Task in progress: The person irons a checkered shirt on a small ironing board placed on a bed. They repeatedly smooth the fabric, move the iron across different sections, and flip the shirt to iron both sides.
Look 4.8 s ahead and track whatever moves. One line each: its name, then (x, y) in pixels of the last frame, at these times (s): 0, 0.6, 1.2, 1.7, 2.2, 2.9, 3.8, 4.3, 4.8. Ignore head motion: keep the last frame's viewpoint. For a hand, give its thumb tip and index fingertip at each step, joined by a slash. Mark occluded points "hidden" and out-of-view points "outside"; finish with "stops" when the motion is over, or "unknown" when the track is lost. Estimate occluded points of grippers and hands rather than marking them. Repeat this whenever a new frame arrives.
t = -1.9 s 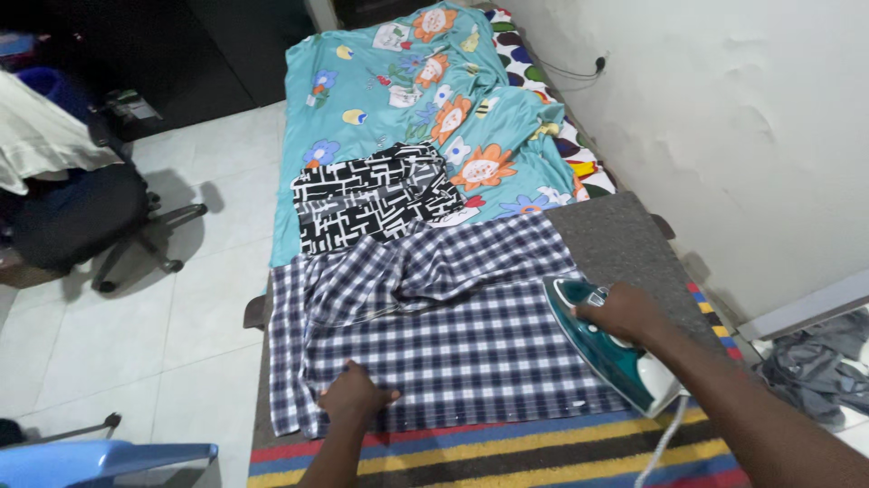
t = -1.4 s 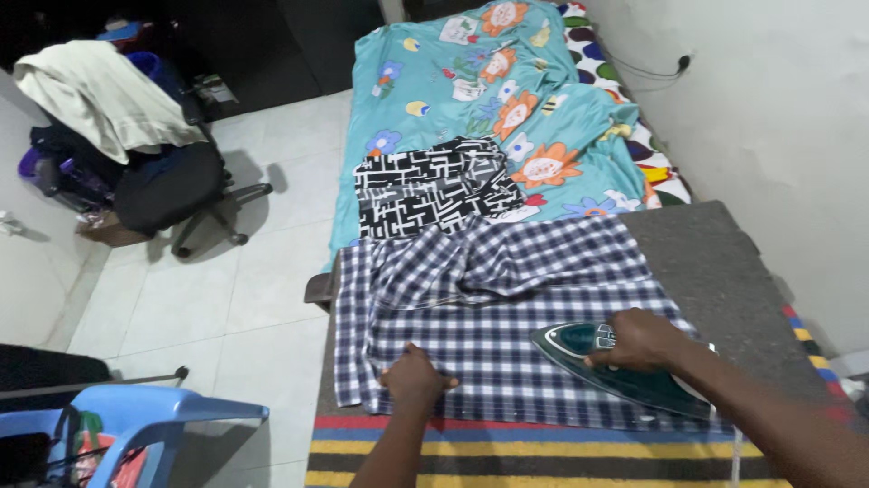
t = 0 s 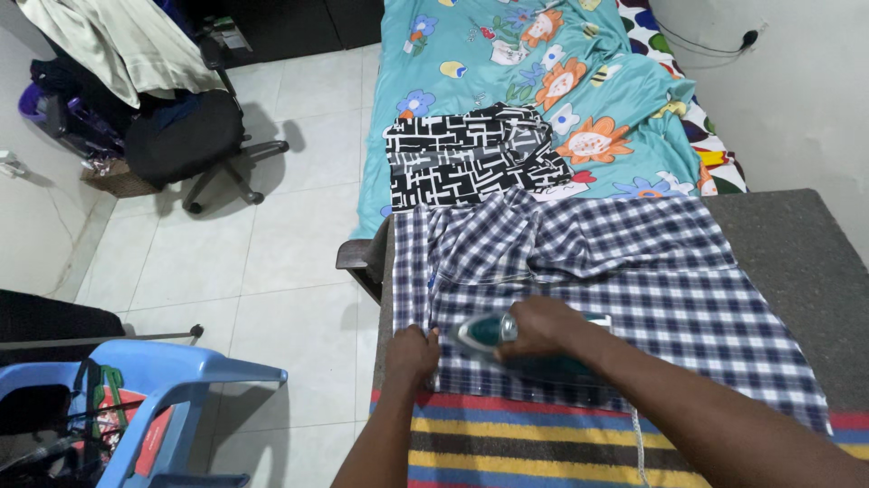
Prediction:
teal and white steam iron: (532, 347) (580, 355) (608, 351) (530, 355) (634, 351) (600, 348) (737, 359) outside outside
left hand: (435, 331)/(418, 341) (435, 332)/(418, 340) (431, 325)/(417, 340) (441, 320)/(419, 343) (439, 331)/(417, 343) (439, 335)/(417, 344) (524, 390)/(484, 320) (524, 391)/(485, 318) (574, 385)/(553, 327)
right hand: (496, 361)/(518, 335) (528, 333)/(546, 330) (559, 348)/(594, 324) (490, 374)/(509, 346) (583, 328)/(611, 334) (545, 354)/(574, 337) (655, 325)/(685, 338) (810, 337)/(852, 372) (831, 341)/outside

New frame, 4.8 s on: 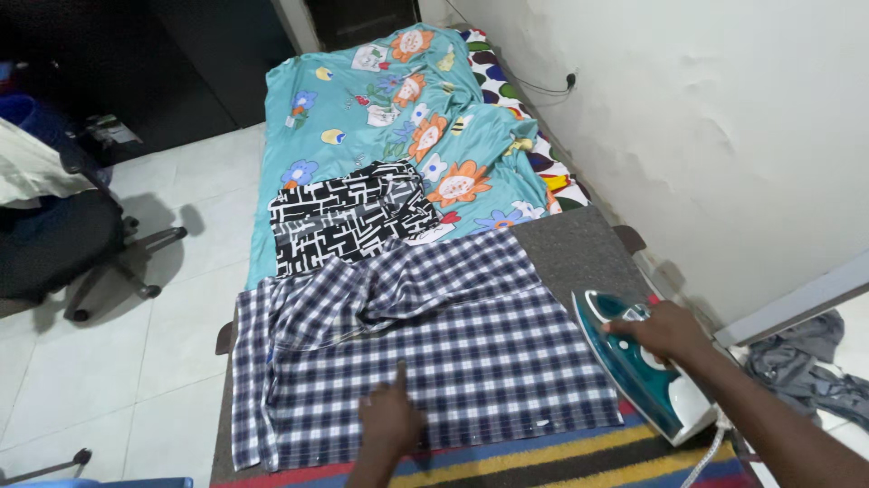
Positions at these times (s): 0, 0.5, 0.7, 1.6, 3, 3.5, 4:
teal and white steam iron: (646, 365) (652, 292) (655, 306) (681, 355) stops
navy and white checkered shirt: (414, 352) (414, 352) (414, 352) (365, 369) (334, 239) (406, 257) (368, 215)
left hand: (416, 417)/(396, 365) (444, 403)/(435, 357) (446, 407)/(438, 367) (494, 325)/(485, 321) outside outside outside
right hand: (604, 329)/(641, 348) (656, 327)/(662, 321) (654, 349)/(684, 344) (501, 461)/(507, 460) (786, 60)/(781, 34) (687, 17)/(699, 13) (733, 125)/(724, 120)

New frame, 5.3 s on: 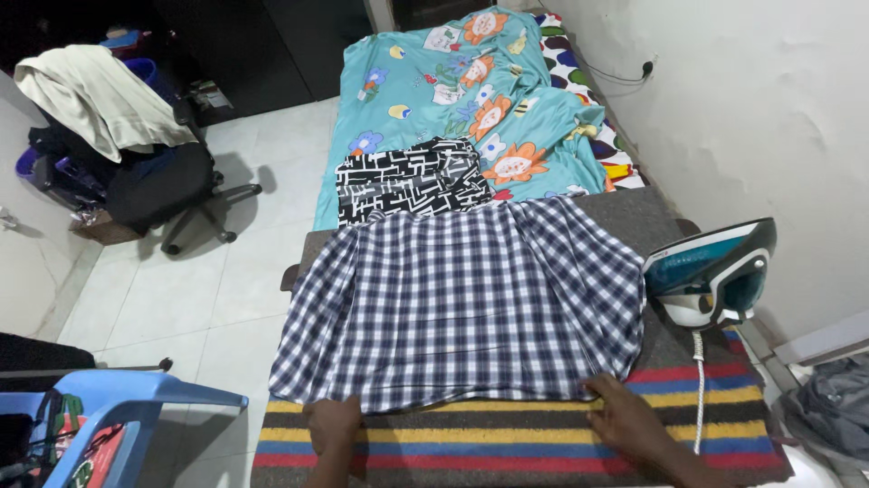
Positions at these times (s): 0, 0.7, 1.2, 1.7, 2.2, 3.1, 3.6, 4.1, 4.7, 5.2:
teal and white steam iron: (713, 274) (713, 274) (642, 292) (459, 357) (440, 286) (419, 239) (414, 334) (484, 319) (441, 344) (421, 368)
left hand: (353, 397)/(309, 416) (355, 408)/(328, 389) (392, 383)/(369, 369) (406, 311)/(396, 285) (382, 275)/(371, 256) (377, 276)/(372, 259) (369, 321)/(351, 301) (358, 359)/(334, 341) (356, 388)/(306, 389) (374, 398)/(372, 401)
right hand: (586, 413)/(580, 381) (686, 328)/(724, 325) (654, 296)/(676, 307) (483, 418)/(502, 397) (465, 338)/(491, 332) (444, 279)/(474, 282) (442, 401)/(471, 389) (499, 313)/(531, 318) (455, 360)/(482, 343) (436, 395)/(458, 367)

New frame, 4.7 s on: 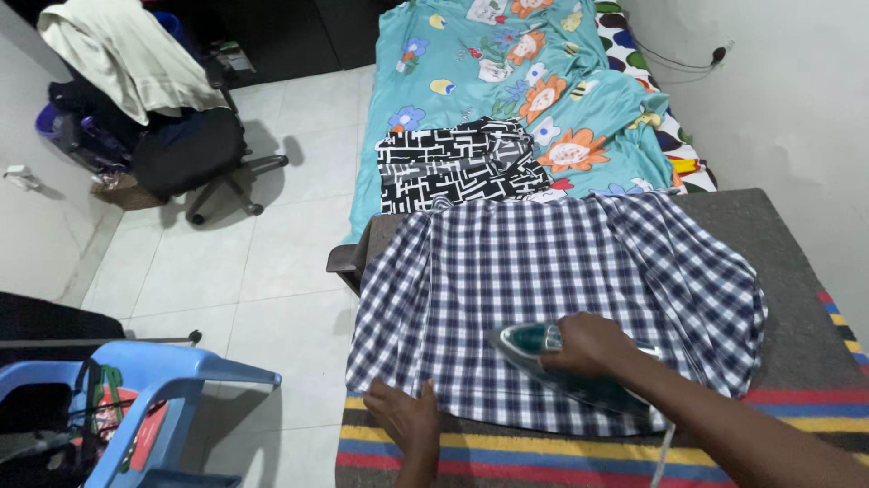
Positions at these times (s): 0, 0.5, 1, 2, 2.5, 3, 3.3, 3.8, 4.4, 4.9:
teal and white steam iron: (577, 363) (553, 378) (543, 390) (529, 385) (508, 288) (524, 399) (599, 308) (599, 367) (590, 383) (583, 382)
left hand: (428, 385)/(376, 383) (440, 394)/(436, 396) (439, 405)/(439, 421) (419, 348)/(408, 352) (419, 354)/(414, 359) (430, 363)/(408, 376) (433, 368)/(403, 362) (432, 364)/(404, 362) (434, 407)/(398, 407) (462, 407)/(452, 416)
right hand: (543, 366)/(567, 348) (526, 402)/(543, 371) (519, 418)/(529, 384) (496, 371)/(526, 370) (473, 262)/(497, 271) (492, 416)/(527, 405) (558, 280)/(588, 293) (565, 369)/(596, 346) (553, 367)/(581, 366) (542, 382)/(572, 365)

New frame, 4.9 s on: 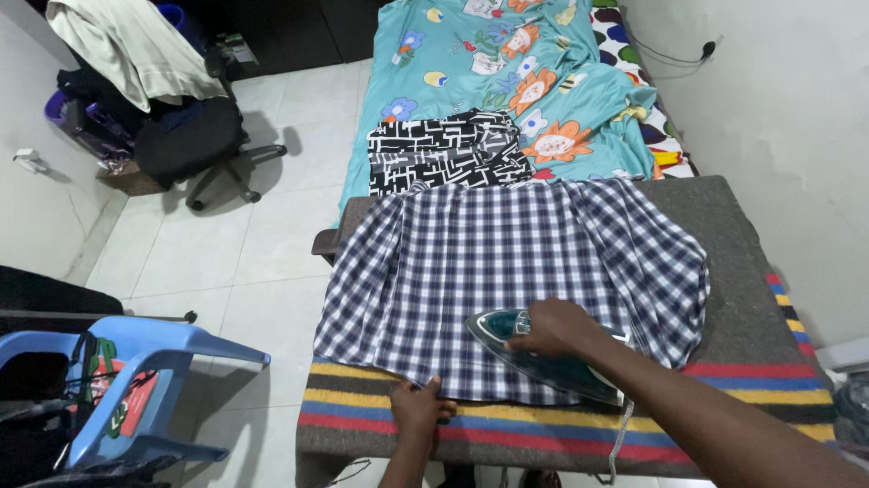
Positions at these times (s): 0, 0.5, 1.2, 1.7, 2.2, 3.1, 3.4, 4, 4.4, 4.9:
teal and white steam iron: (549, 351) (544, 364) (567, 377) (580, 343) (547, 224) (554, 328) (637, 317) (604, 362) (598, 329) (568, 340)
left hand: (437, 377)/(428, 386) (433, 382)/(402, 377) (480, 289)/(477, 277) (452, 230)/(432, 210) (451, 229)/(431, 211) (446, 228)/(430, 209) (448, 231)/(432, 212) (448, 291)/(433, 269) (429, 351)/(387, 316) (416, 371)/(368, 318)
right hand: (509, 350)/(540, 336) (508, 377)/(529, 358) (539, 343)/(558, 363) (564, 313)/(582, 344) (524, 203)/(557, 217) (532, 306)/(561, 325) (624, 281)/(649, 321) (592, 379)/(614, 368) (565, 303)/(591, 317) (536, 335)/(559, 332)

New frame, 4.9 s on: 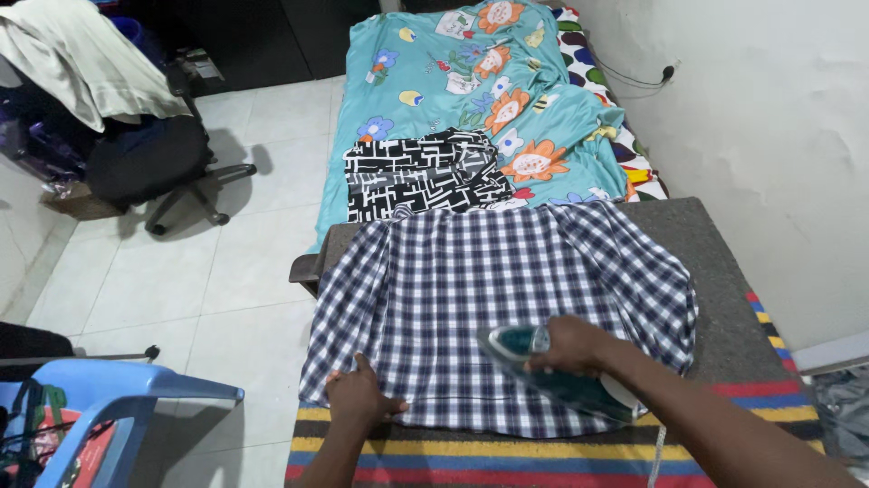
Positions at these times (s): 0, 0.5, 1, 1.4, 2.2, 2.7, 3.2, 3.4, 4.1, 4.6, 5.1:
teal and white steam iron: (559, 369) (533, 372) (502, 407) (528, 372) (535, 406) (633, 424) (780, 331) (789, 355) (777, 358) stops
navy and white checkered shirt: (496, 317) (496, 317) (496, 317) (496, 317) (496, 317) (496, 317) (496, 317) (496, 317) (496, 317) (496, 304) (508, 184)
left hand: (407, 407)/(354, 353) (410, 416)/(360, 352) (407, 423)/(358, 354) (409, 422)/(358, 355) (408, 419)/(356, 355) (414, 382)/(401, 360) (516, 375)/(491, 341) (514, 377)/(492, 344) (476, 416)/(449, 367) (380, 390)/(382, 356) (341, 171)/(345, 146)
right hand: (528, 366)/(550, 360) (501, 359)/(535, 359) (488, 435)/(508, 407) (494, 357)/(521, 365) (517, 424)/(534, 413) (610, 410)/(632, 413) (772, 380)/(765, 372) (770, 399)/(761, 387) (659, 424)/(656, 387) (651, 384)/(654, 372) (701, 134)/(699, 147)

